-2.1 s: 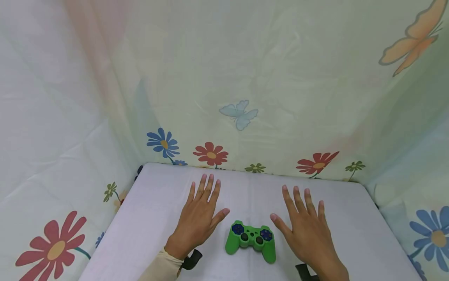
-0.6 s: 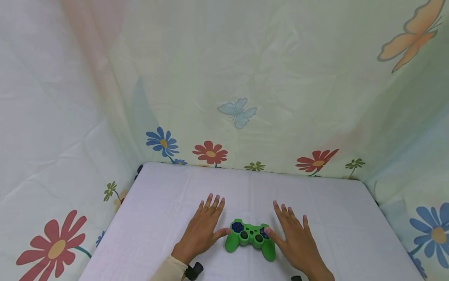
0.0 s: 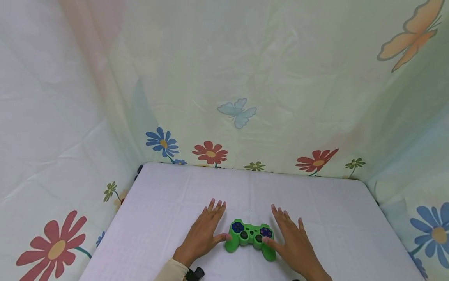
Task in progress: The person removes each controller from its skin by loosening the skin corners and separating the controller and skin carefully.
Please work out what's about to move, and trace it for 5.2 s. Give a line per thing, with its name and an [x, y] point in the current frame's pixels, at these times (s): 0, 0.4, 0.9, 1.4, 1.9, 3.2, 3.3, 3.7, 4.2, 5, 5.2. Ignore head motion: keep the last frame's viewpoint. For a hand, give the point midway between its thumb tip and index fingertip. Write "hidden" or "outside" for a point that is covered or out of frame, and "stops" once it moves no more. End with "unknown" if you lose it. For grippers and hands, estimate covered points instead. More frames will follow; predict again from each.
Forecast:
left hand: [238, 220] [239, 223] [241, 226] [242, 229] stops
right hand: [276, 221] [274, 224] [272, 229] [271, 233] stops

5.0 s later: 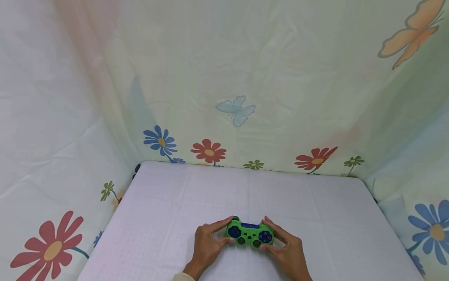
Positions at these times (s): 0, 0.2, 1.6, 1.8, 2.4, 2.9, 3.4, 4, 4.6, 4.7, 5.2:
blue game controller: [249, 233] [249, 233] [249, 235] [249, 235] [249, 234] [247, 235] [246, 239] stops
left hand: [244, 229] [244, 229] [247, 227] [247, 226] [247, 228] [245, 231] [243, 236] [243, 240] [247, 240] stops
right hand: [270, 233] [269, 233] [273, 230] [273, 228] [272, 233] [271, 238] [269, 242] [268, 246] [268, 247] [268, 246] [267, 242]

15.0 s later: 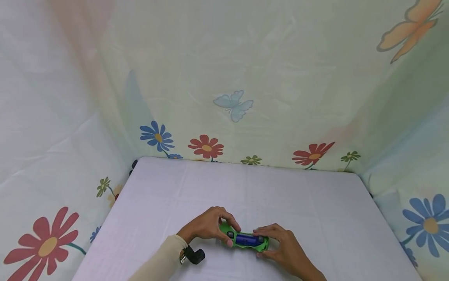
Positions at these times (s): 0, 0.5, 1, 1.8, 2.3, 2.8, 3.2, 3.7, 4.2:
left hand: [247, 237] [246, 241] [245, 241] [241, 239] [238, 242] [237, 238] [239, 236] stops

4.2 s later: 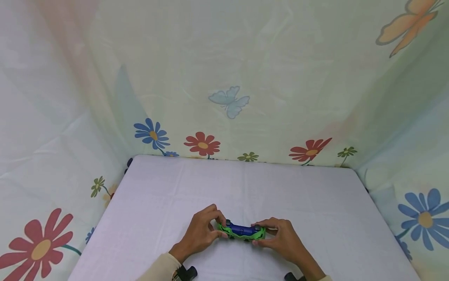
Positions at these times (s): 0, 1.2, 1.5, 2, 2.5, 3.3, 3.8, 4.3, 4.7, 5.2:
left hand: [237, 232] [236, 226] [238, 217] [234, 219] stops
right hand: [262, 234] [266, 227] stops

